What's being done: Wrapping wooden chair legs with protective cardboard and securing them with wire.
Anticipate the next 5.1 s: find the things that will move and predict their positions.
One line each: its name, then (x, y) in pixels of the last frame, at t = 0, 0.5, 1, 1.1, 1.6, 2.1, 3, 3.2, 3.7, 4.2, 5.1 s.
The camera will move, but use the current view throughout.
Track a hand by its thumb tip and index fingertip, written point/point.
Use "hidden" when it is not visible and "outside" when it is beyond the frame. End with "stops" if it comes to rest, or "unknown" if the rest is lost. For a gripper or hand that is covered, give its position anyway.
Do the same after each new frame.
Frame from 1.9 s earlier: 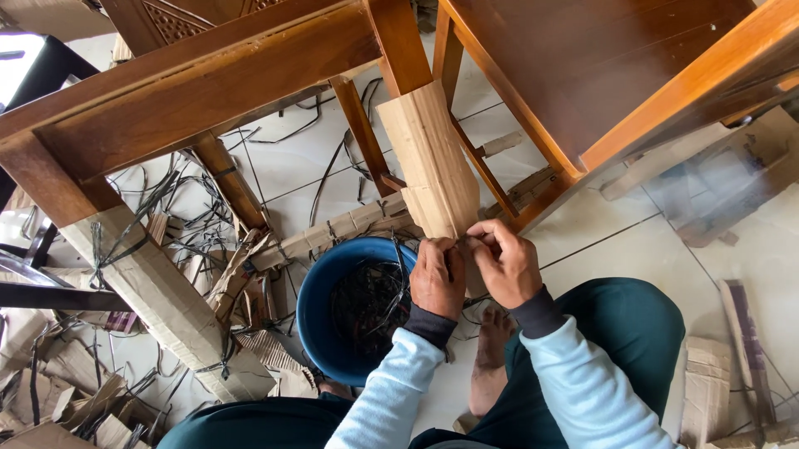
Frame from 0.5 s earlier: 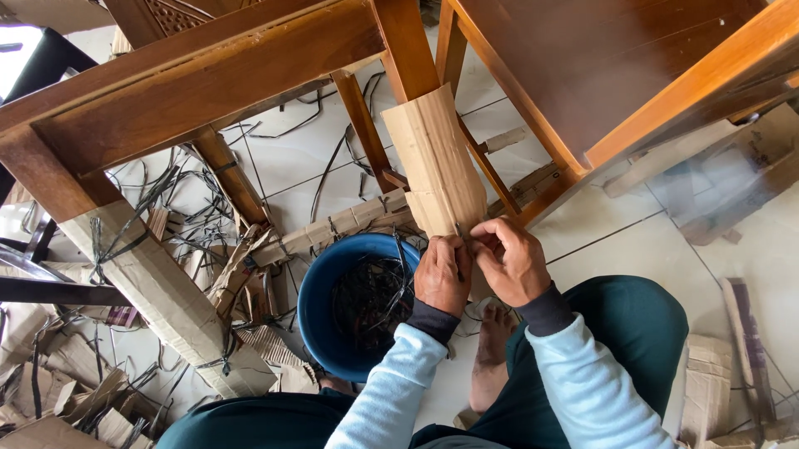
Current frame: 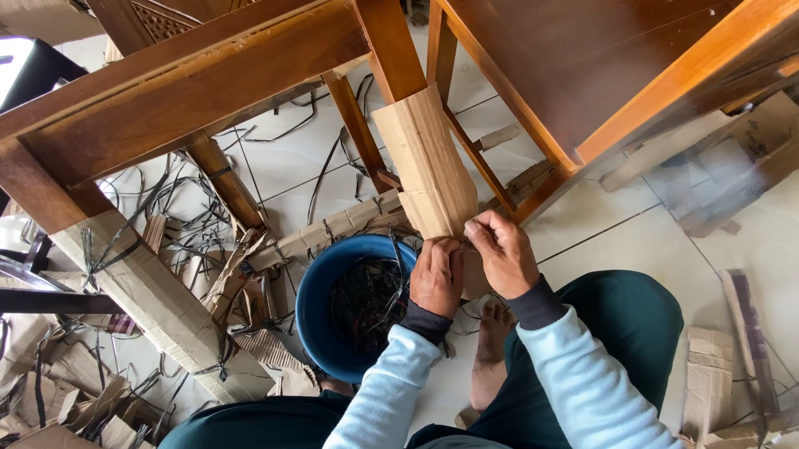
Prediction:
tan cardboard sleeve: (428, 171) (434, 173) (435, 174) (435, 174) (431, 166) (426, 155) (420, 147) (419, 141) (426, 150) stops
short black tie strip: (459, 242) (460, 241) (458, 247) (460, 246) (476, 233) (476, 233) (466, 230) (455, 232) stops
left hand: (461, 248)/(459, 246) (446, 250)/(447, 250) (459, 255)/(455, 258) (467, 254)/(464, 258) (469, 245)/(465, 248) (466, 246)/(465, 246) (465, 246)/(461, 247) (468, 247)/(462, 249) (423, 238)/(434, 254) (415, 219)/(426, 231) (405, 210)/(416, 231)
right hand: (467, 227)/(467, 236) (498, 215)/(495, 228) (486, 233)/(479, 247) (480, 236)/(476, 250) (534, 256)/(513, 263) (484, 190)/(480, 181) (490, 196)/(479, 182) (464, 240)/(460, 235) (499, 204)/(486, 225) (466, 223)/(467, 256) (484, 208)/(474, 227)

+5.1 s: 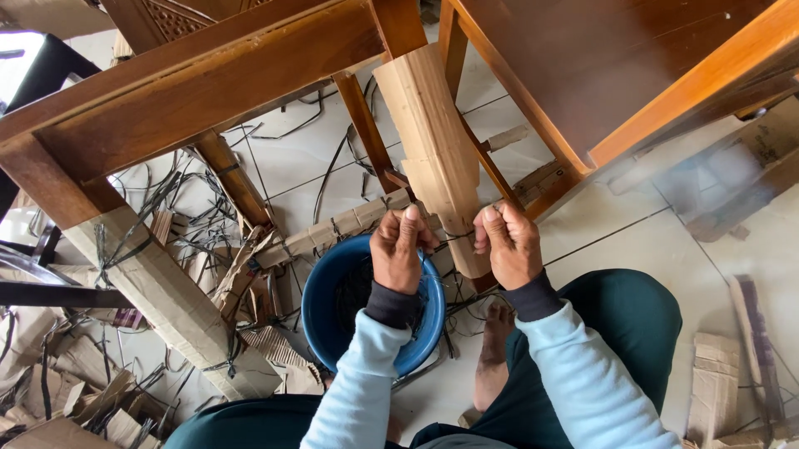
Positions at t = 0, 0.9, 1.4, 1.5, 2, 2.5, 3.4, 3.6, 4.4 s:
left hand: (410, 210)/(421, 231) (459, 252)/(455, 251) (449, 244)/(456, 258) (448, 246)/(454, 259) (448, 243)/(457, 263) (467, 249)/(459, 242) (456, 238)/(456, 238) (456, 231)/(442, 225) (455, 250)/(441, 226)
right hand: (489, 210)/(478, 229) (492, 205)/(477, 215) (477, 217)/(467, 233) (486, 215)/(474, 229) (507, 201)/(492, 215) (465, 243)/(457, 250) (470, 236)/(465, 233) (467, 238)/(461, 237) (467, 242)/(456, 237)

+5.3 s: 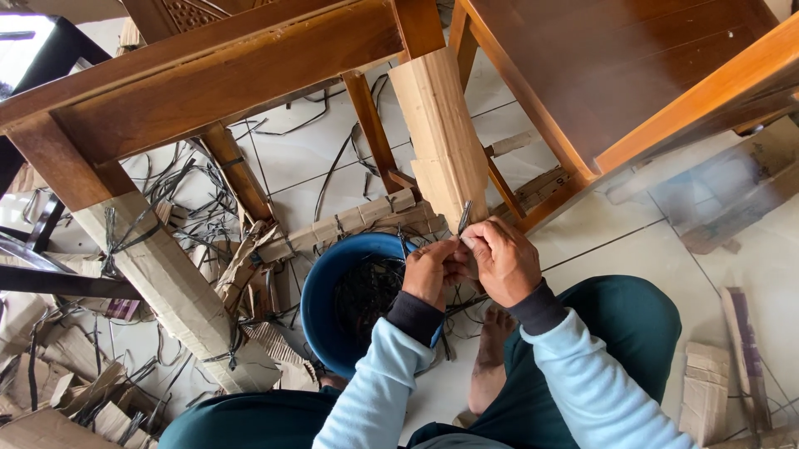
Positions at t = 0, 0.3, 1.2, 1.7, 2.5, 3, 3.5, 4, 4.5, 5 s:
short black tie strip: (463, 224) (464, 225) (452, 240) stops
long black tie strip: hidden hidden hidden (412, 279) (388, 260) (356, 236) (258, 264) (285, 255) (330, 244) (366, 201)
left hand: (455, 241)/(462, 249) (454, 240)/(460, 246) (378, 247)/(373, 244) (322, 278)/(323, 262) (361, 278)/(367, 295) (297, 238)/(309, 245) (221, 228)/(243, 226) (234, 228)/(248, 221) (238, 231)/(254, 228) (206, 236)/(224, 238)
right hand: (466, 239)/(466, 238) (465, 238)/(467, 238) (436, 270)/(433, 268) (417, 302)/(420, 300) (416, 230)/(409, 224) (404, 236)/(400, 220) (360, 289)/(342, 261) (385, 279)/(376, 297) (424, 253)/(414, 275) (523, 184)/(512, 184)

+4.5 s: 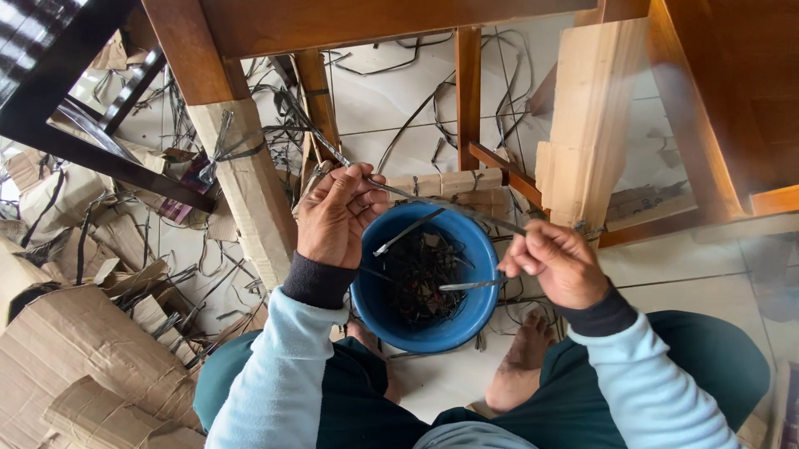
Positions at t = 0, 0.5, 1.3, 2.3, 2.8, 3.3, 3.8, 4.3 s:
long black tie strip: (439, 203) (500, 167) (486, 232) (415, 226) (415, 243) (439, 215) (455, 221) (418, 193)
left hand: (351, 167)/(363, 168) (320, 164)/(334, 171) (466, 221)/(479, 241) (352, 158)/(365, 152) (337, 150)/(354, 147) (443, 195)/(446, 216) (440, 225)/(439, 229) (402, 210)/(413, 185)
right hand: (535, 237)/(516, 256) (678, 189)/(671, 186) (506, 231)/(489, 243) (456, 250)/(455, 265) (459, 264)/(461, 280) (460, 234)/(450, 203) (462, 218)/(458, 216) (448, 275)/(452, 266)

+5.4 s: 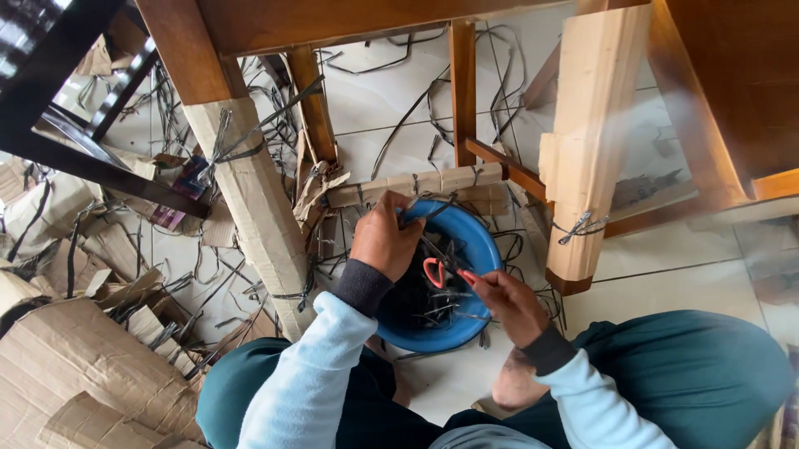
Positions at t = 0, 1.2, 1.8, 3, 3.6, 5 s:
long black tie strip: (406, 220) (418, 200) (447, 219) (420, 217) (444, 216) (465, 248)
red-handled scissors: (446, 268) (498, 276) (515, 264) (462, 289) stops
left hand: (417, 225)/(408, 207) (412, 195)/(427, 211) (462, 235)/(460, 235) (416, 194)/(427, 188) (446, 203)/(458, 195) (464, 244)/(461, 248)
right hand: (478, 284)/(474, 290) (497, 290)/(475, 258) (540, 249)/(471, 254) (473, 258)/(467, 255) (456, 248)/(453, 239) (479, 229)/(469, 233)

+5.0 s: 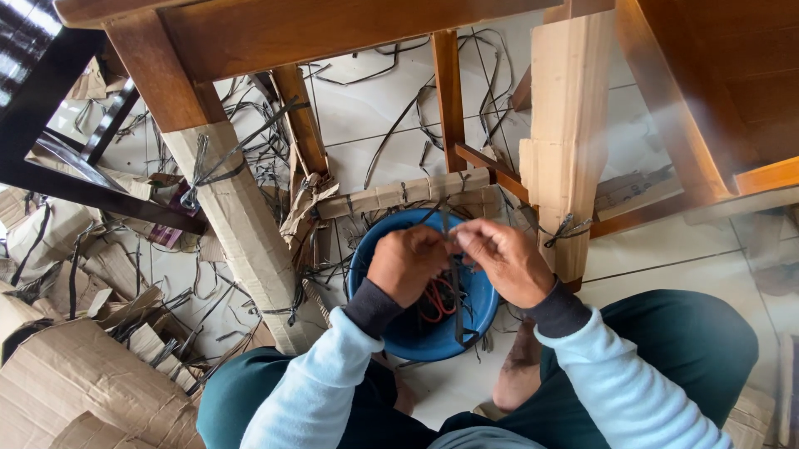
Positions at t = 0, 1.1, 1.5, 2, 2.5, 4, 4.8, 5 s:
long black tie strip: (451, 256) (446, 219) (447, 223) (448, 222) (453, 230) (437, 192) (457, 144) (457, 139)
left hand: (450, 252)/(447, 256) (447, 237)/(448, 238) (444, 241)/(448, 242) (445, 241)/(442, 248) (442, 242)/(445, 244) (430, 191)/(439, 203) (484, 130)/(493, 137) (487, 121)/(494, 122)
right hand: (462, 237)/(453, 241) (462, 234)/(456, 227) (463, 235)/(455, 229) (463, 238)/(455, 231) (466, 235)/(461, 230) (461, 236)/(460, 190) (541, 137)/(528, 140) (540, 138)/(528, 145)

